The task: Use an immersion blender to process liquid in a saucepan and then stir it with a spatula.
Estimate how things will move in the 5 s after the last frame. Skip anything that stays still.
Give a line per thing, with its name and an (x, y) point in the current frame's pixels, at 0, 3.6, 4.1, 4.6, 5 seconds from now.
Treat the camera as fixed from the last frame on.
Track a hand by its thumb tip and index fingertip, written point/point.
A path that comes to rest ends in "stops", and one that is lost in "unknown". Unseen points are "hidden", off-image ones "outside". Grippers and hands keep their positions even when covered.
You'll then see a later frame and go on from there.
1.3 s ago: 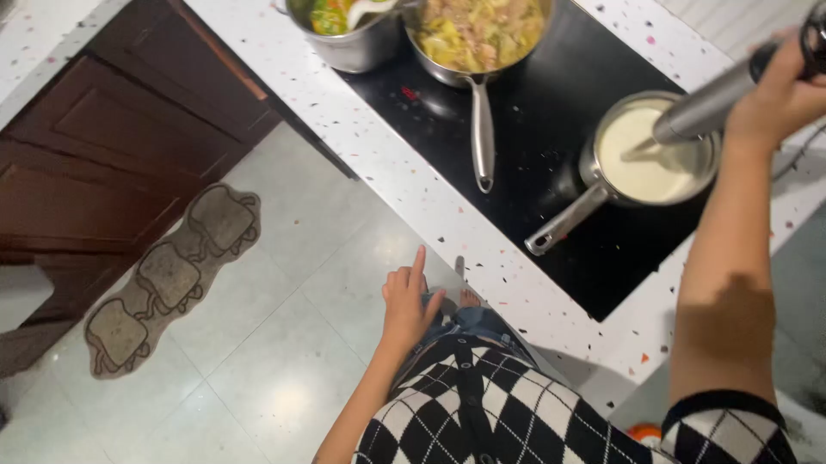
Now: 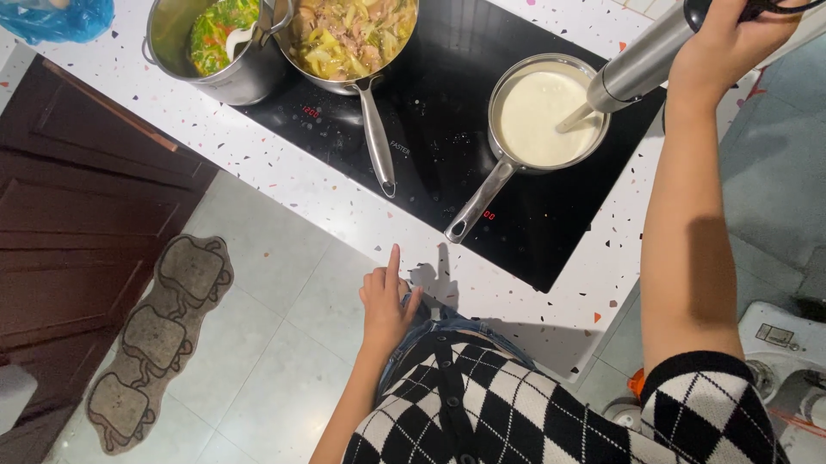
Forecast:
steel and black immersion blender motor body: (665, 45) hidden hidden (660, 23) (701, 33)

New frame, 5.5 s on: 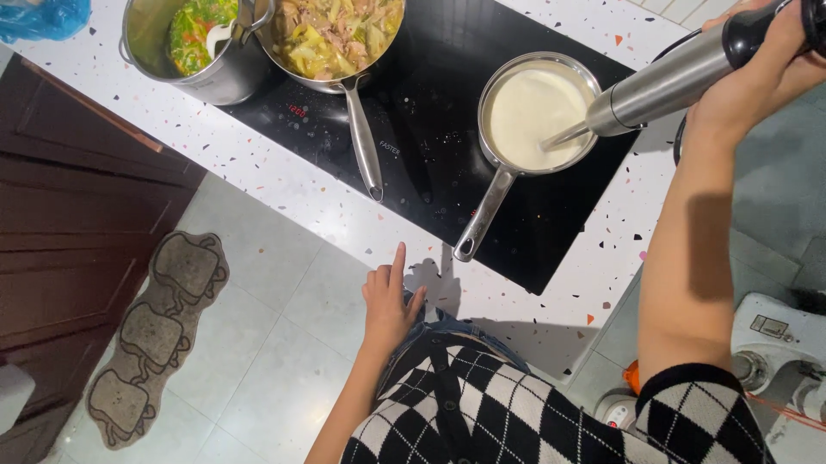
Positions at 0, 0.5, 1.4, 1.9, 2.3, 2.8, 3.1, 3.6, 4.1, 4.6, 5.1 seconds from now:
steel and black immersion blender motor body: (697, 64) (684, 57) (646, 52) (622, 23) (615, 44) (638, 37) (634, 29) (650, 41) (687, 43) (669, 46) (644, 44)
steel blender shaft attachment: (578, 129) (575, 120) (562, 125) (560, 87) (546, 116) (578, 114) (555, 89) (561, 112) (589, 111) (590, 114) (582, 115)
left hand: (423, 291)/(398, 246) (423, 291)/(399, 245) (429, 292)/(406, 247) (429, 294)/(407, 249) (433, 293)/(411, 249) stops
right hand: (790, 15)/(763, 22) (755, 16)/(769, 8) outside outside outside outside outside outside (752, 2)/outside outside outside

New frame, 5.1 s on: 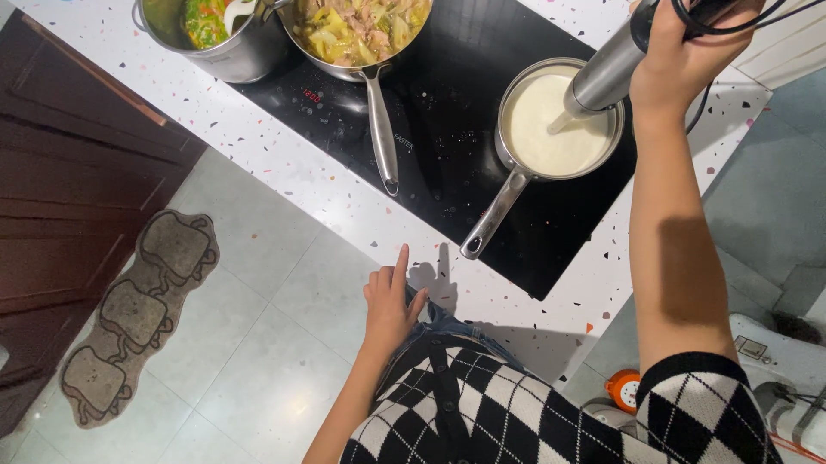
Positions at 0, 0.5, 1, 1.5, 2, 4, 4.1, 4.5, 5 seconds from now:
steel and black immersion blender motor body: (627, 46) (679, 45) (753, 45) (739, 42) (699, 34) (761, 6) (752, 5) (747, 61) (744, 102)
steel blender shaft attachment: (567, 115) (577, 112) (602, 100) (598, 96) (575, 95) (588, 26) (579, 28) (547, 33) outside
left hand: (425, 294)/(403, 248) (423, 293)/(401, 248) (423, 293)/(401, 248) (424, 295)/(402, 249) (426, 296)/(402, 251) (702, 77)/outside (696, 76)/outside (685, 75)/outside outside
right hand: outside outside/(768, 8) outside/(790, 16) outside/(792, 9) outside/(779, 4) unknown

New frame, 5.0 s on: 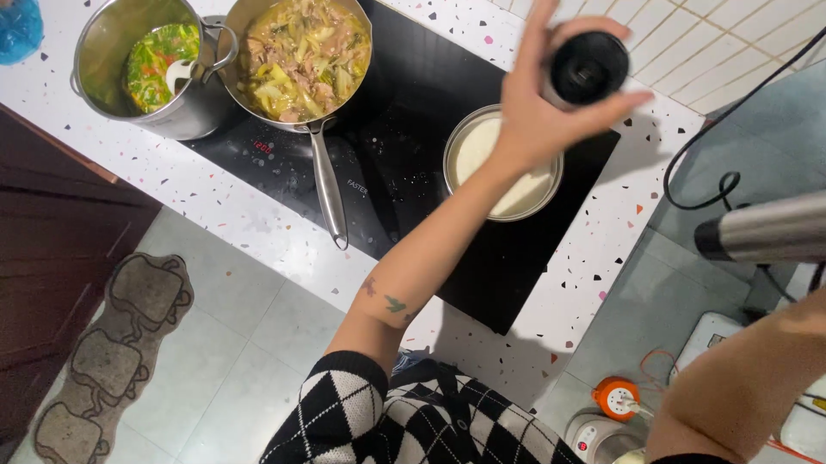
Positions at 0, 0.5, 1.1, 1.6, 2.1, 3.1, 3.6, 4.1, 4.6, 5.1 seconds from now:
steel and black immersion blender motor body: (777, 229) (655, 176) (667, 170) (646, 178) stops
steel blender shaft attachment: (574, 80) (496, 113) (478, 124) (484, 118) (493, 134) (493, 135) (497, 114) (507, 120) (497, 117) (494, 118)
left hand: (642, 102)/outside (479, 31)/(406, 3) (388, 44)/(396, 41) (453, 44)/(381, 29) (475, 59)/(407, 13) (430, 55)/(462, 8) (499, 48)/(422, 13) (515, 45)/(426, 18) (486, 47)/(402, 27) (495, 55)/(409, 25)
right hand: (816, 180)/(801, 178) (631, 162)/(655, 156) (638, 163)/(673, 157) (511, 210)/(519, 141) (542, 199)/(532, 138) (557, 188)/(538, 158) (538, 195)/(510, 161) (519, 193)/(493, 152) (531, 196)/(545, 190) (555, 195)/(534, 170)

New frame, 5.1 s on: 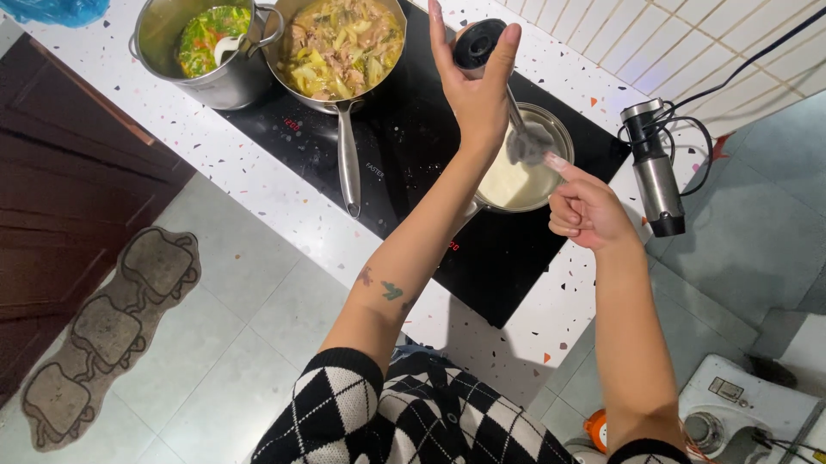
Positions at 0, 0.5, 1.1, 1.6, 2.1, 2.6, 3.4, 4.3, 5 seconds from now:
steel blender shaft attachment: (510, 103) (495, 102) (456, 144) (416, 217) outside outside outside outside hidden
left hand: (515, 39)/(433, 5) (381, 57)/(415, 53) (496, 90)/(433, 64) (444, 296)/(446, 280) (91, 433)/outside outside outside outside outside
right hand: (564, 189)/(544, 163) (562, 222)/(585, 178) (548, 226)/(560, 200) (453, 202)/(432, 204) (111, 310)/(84, 237) outside outside outside outside

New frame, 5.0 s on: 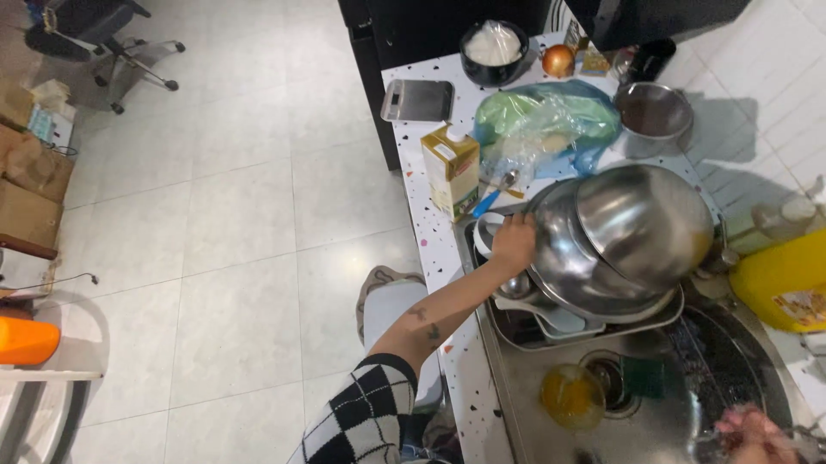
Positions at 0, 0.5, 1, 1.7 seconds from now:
pink spatula with grey handle: (497, 227) (512, 227) (526, 270) (496, 314)
wide steel mixing bowl: (587, 258) (588, 257) (599, 246) (603, 247)
smaller brushed steel mixing bowl: (644, 226) (658, 229) (682, 232) (675, 230)
left hand: (537, 241)/(539, 221) (526, 240)/(535, 216) (484, 283)/(488, 272) (431, 351)/(421, 335)
right hand: (758, 419)/(745, 414) (577, 312)/(604, 281) (572, 300)/(614, 263) (602, 304)/(640, 273)

